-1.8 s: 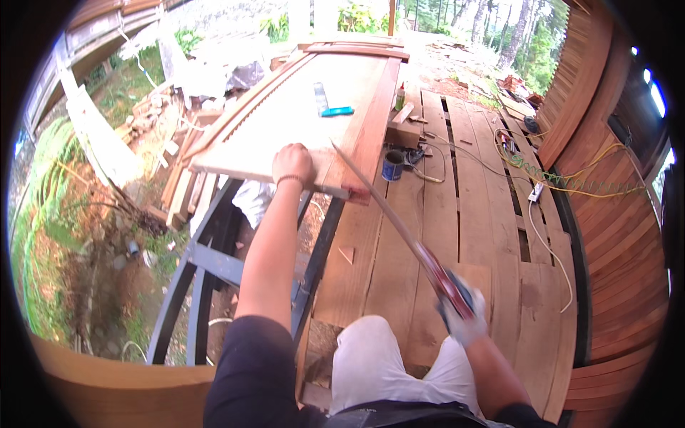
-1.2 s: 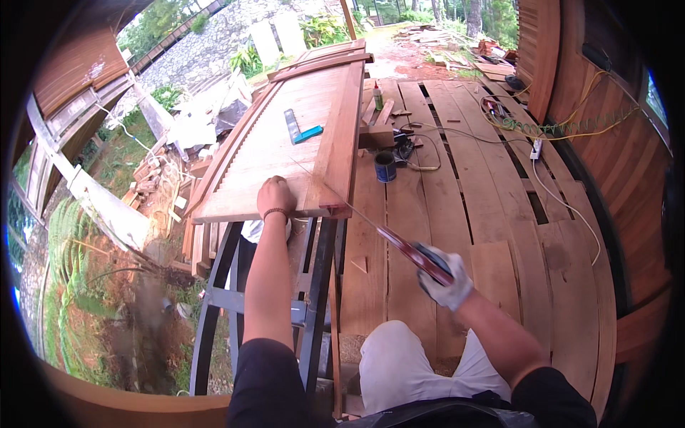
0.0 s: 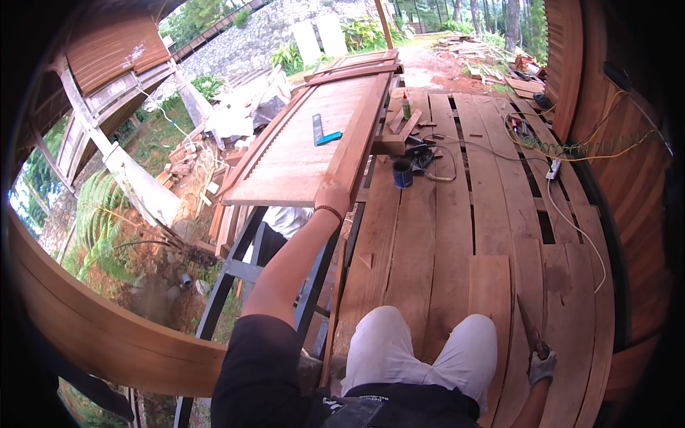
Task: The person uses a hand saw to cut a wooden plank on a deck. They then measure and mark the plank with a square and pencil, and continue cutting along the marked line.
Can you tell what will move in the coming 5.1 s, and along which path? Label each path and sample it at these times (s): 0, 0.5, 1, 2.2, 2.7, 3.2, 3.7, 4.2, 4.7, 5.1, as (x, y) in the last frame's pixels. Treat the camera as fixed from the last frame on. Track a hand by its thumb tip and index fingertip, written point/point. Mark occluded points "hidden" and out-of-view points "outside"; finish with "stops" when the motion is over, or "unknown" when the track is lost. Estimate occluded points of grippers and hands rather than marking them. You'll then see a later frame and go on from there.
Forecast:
hand saw with red handle: (530, 328) (527, 328) (532, 328) (395, 120) (388, 114) (382, 109) (363, 203) (351, 212) (351, 216) (355, 224)
left hand: (339, 192)/(331, 183) (337, 198)/(334, 197) (336, 202)/(337, 190) (315, 191)/(306, 188) unknown
right hand: (535, 354)/(539, 348) (537, 350)/(538, 347) (541, 347)/(542, 348) (378, 193)/(376, 195) (374, 175)/(374, 180) (369, 173)/(371, 168) (390, 247)/(392, 233) (385, 255)/(388, 235) (384, 268)/(386, 243) (390, 275)/(393, 254)

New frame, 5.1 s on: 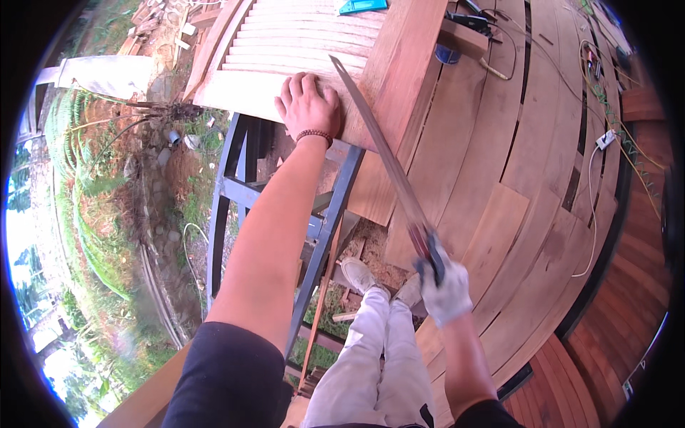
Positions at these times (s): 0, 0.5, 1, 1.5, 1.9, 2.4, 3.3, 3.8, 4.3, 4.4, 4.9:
hand saw with red handle: (391, 166) (390, 166) (576, 204) (516, 57) (496, 72) (549, 166) (567, 170) (570, 113) (570, 90) (567, 77) hidden
small triangular wood offcut: hidden hidden hidden hidden hidden hidden (387, 165) (355, 149) outside outside hidden
left hand: (325, 85)/(311, 75) (324, 90)/(308, 78) (336, 89)/(319, 77) (342, 87)/(326, 73) (344, 87)/(327, 72) (338, 98)/(319, 81) (385, 169)/(385, 178) (336, 153)/(347, 160) outside outside unknown
right hand: (421, 263)/(430, 232) (419, 261)/(428, 234) (447, 308)/(466, 282) (439, 177)/(441, 166) (426, 191)/(430, 180) (538, 245)/(539, 239) (603, 204)/(607, 215) (614, 145)/(619, 154) (613, 136)/(615, 140) (613, 126)/(613, 130) unknown

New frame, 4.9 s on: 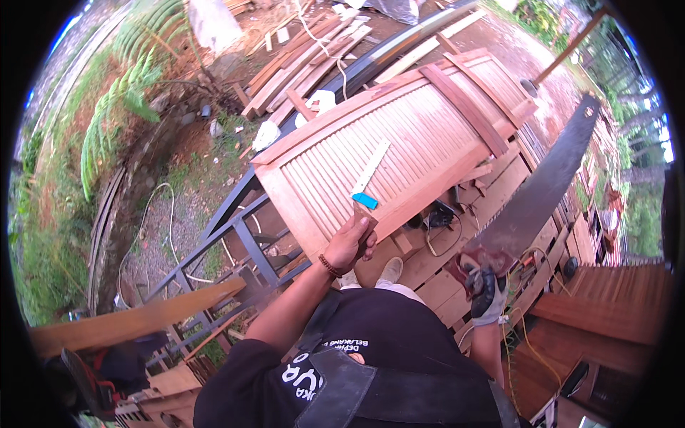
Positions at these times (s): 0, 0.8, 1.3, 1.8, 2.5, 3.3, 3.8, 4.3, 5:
hand saw with red handle: (530, 203) (618, 315) (618, 329) (619, 338) (613, 340) (619, 331) (620, 321) (624, 318) (467, 324)
small triangular wood offcut: (364, 221) (508, 280) (531, 300) (537, 292) (534, 290) (534, 288) (533, 288) (531, 279) hidden
left hand: (363, 214)/(373, 228) (507, 263)/(507, 291) (532, 281)/(530, 307) (539, 272)/(537, 300) (538, 271)/(534, 296) (538, 271)/(534, 294) (537, 271)/(527, 298) (536, 263)/(526, 287) (420, 245)/(416, 250)
right hand: (490, 268)/(484, 274) (561, 319)/(563, 306) (566, 331)/(569, 317) (571, 343)/(576, 323) (558, 338)/(564, 327) (569, 336)/(572, 327) (561, 337)/(562, 321) (565, 339)/(567, 320) (449, 363)/(448, 363)

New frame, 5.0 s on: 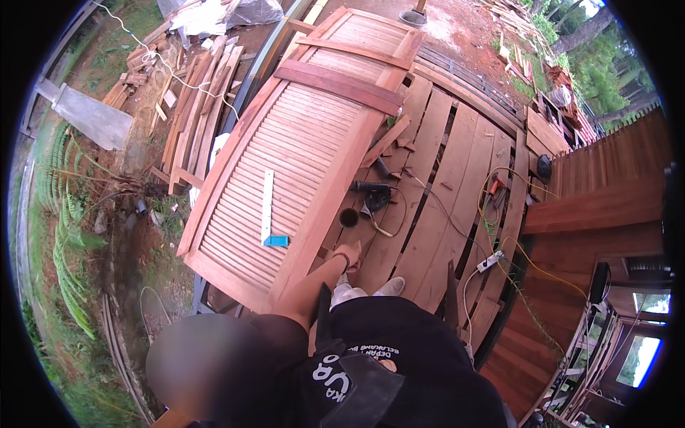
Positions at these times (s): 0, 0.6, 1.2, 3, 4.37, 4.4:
hand saw with red handle: (452, 300) (467, 243) (477, 177) (343, 118) stops
wide reddish wooden plank: (339, 86) (339, 86) (339, 86) (353, 80) (327, 131) (323, 145)
left hand: (360, 250)/(359, 256) (374, 280)/(370, 280) (395, 297)/(392, 298) (409, 262)/(408, 265) (383, 185)/(368, 200) (378, 173)/(361, 194)
right hand: (454, 340)/(454, 340) (464, 318)/(466, 318) (490, 212)/(493, 196) (380, 106)/(376, 94) (405, 155)/(395, 154) (409, 169)/(400, 168)

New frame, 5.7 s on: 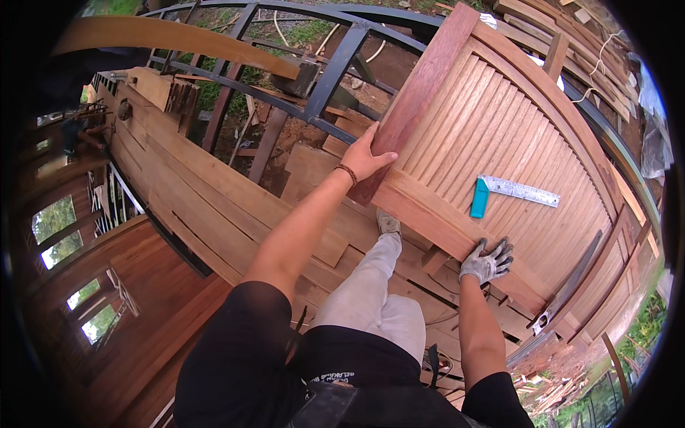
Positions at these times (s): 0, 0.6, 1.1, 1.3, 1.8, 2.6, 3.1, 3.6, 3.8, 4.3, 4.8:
wide reddish wooden plank: (415, 102) (415, 102) (416, 90) (422, 86) (421, 104) (420, 117) (416, 118) (429, 107) stops
left hand: (393, 160)/(374, 120) (395, 169)/(376, 124) (386, 169)/(366, 135) (388, 170)/(368, 139) (364, 172)/(360, 162) (366, 205)/(365, 196) (365, 204)/(364, 196) (363, 208)/(363, 200) (361, 208)/(361, 200) stops

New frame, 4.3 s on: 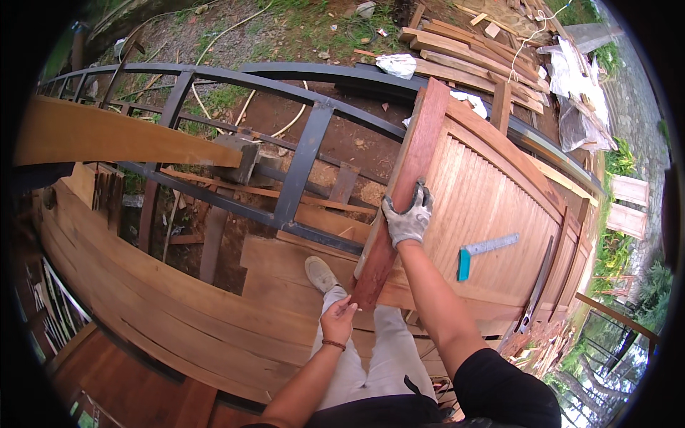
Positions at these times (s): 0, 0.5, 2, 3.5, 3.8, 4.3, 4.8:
wide reddish wooden plank: (405, 190) (404, 192) (395, 207) (401, 196) (404, 200) (403, 209) (400, 216)
left hand: (355, 304)/(351, 295) (351, 302)/(347, 294) (348, 305)/(344, 297) (353, 303)/(348, 295) (358, 301)/(352, 293) (364, 294)/(356, 287) (368, 294)/(361, 289)
right hand: (386, 199)/(422, 181) (405, 194)/(420, 180) (406, 200)/(422, 181) (429, 218)/(445, 195) (456, 275)/(474, 261) (462, 262)/(475, 248) (467, 259)/(480, 246)

